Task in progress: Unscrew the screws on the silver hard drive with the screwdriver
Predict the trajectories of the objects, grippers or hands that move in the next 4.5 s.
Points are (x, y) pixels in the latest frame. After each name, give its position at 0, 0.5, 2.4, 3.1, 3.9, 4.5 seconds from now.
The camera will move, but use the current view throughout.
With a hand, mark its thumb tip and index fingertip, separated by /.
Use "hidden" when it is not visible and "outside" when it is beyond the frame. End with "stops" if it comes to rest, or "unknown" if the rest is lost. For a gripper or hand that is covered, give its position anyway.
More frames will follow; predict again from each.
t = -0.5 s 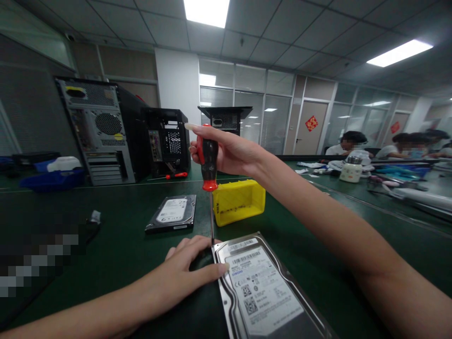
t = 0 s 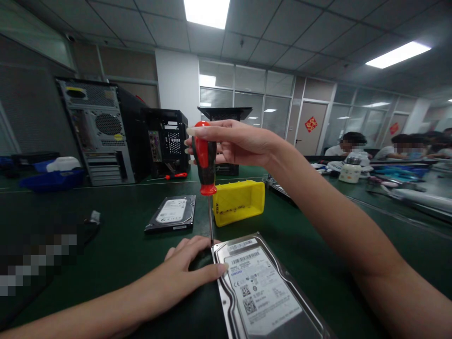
right hand: (199, 130)/(185, 134) (204, 129)/(188, 133) (189, 147)/(175, 135) (212, 146)/(195, 128) (200, 127)/(187, 131) (197, 132)/(193, 134)

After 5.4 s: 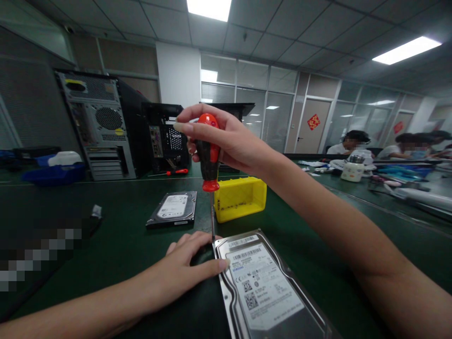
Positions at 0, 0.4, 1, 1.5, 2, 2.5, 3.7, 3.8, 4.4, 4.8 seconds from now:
red and black screwdriver: (210, 172) (209, 172) (208, 173) (204, 173) (203, 177) (213, 173) (210, 174) (211, 175) (214, 175) (221, 174)
right hand: (187, 126)/(183, 125) (181, 117)/(189, 130) (184, 119)/(190, 138) (184, 141)/(181, 132) (162, 144)/(184, 134) (176, 123)/(209, 133) (186, 143)/(193, 140) (190, 142)/(195, 136) (214, 142)/(205, 139) (228, 144)/(209, 135)

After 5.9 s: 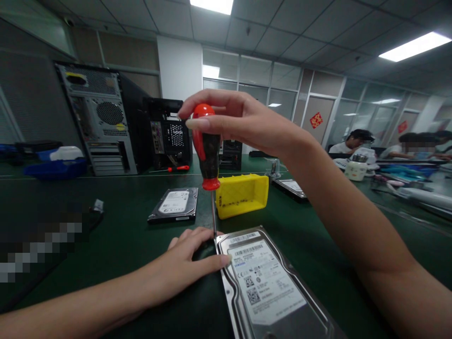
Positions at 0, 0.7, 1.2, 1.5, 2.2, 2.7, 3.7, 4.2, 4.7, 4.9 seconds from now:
red and black screwdriver: (210, 169) (207, 169) (207, 167) (201, 169) (205, 169) (211, 169) (221, 170) (214, 170) (206, 169) (203, 169)
right hand: (205, 125)/(180, 119) (192, 122)/(185, 120) (182, 117)/(185, 135) (187, 118)/(177, 126) (173, 115)/(186, 136) (211, 125)/(187, 120) (203, 124)/(185, 108) (193, 117)/(187, 111) (186, 107)/(182, 123) (192, 106)/(178, 119)

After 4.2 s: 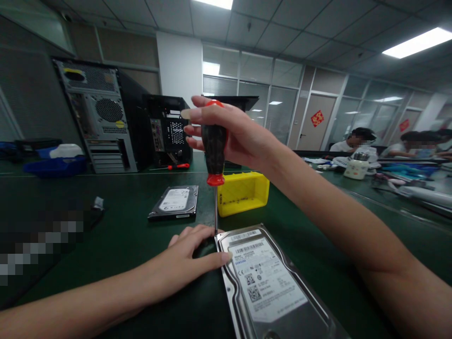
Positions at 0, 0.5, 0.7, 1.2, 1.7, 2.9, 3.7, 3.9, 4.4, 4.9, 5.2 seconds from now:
red and black screwdriver: (215, 166) (208, 165) (204, 165) (211, 163) (211, 163) (210, 165) (214, 164) (215, 166) (220, 170) (215, 168) (213, 168)
right hand: (194, 110)/(188, 104) (186, 100)/(182, 117) (193, 98)/(178, 113) (193, 97)/(187, 116) (193, 101)/(190, 111) (189, 99)/(184, 114) (216, 110)/(182, 106) (222, 112)/(180, 95) (218, 112)/(188, 91) (204, 118)/(185, 105) (197, 115)/(182, 109)

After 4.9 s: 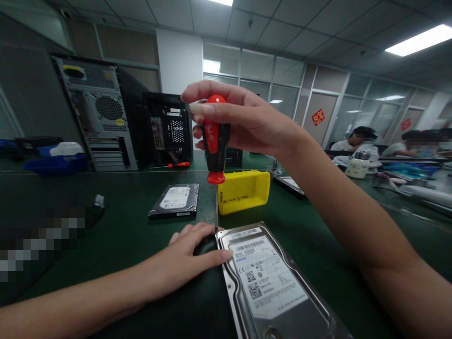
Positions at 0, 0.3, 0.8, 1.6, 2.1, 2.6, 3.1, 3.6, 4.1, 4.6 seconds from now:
right hand: (205, 113)/(186, 99) (199, 110)/(183, 103) (193, 106)/(185, 107) (190, 109)/(187, 112) (197, 104)/(192, 115) (186, 114)/(191, 118) (184, 104)/(207, 122) (203, 110)/(209, 127) (211, 97)/(206, 124) (199, 107)/(200, 111)

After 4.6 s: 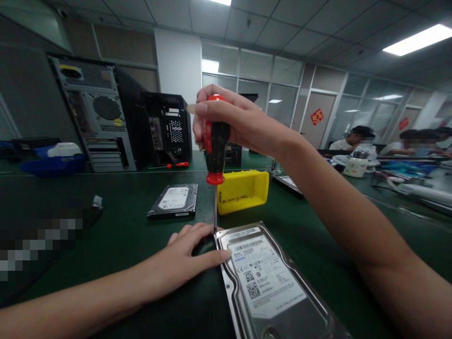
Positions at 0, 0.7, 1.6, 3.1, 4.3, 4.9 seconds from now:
right hand: (195, 106)/(196, 110) (205, 105)/(193, 114) (205, 101)/(193, 113) (206, 115)/(200, 113) (203, 114)/(186, 110) (196, 118)/(191, 115)

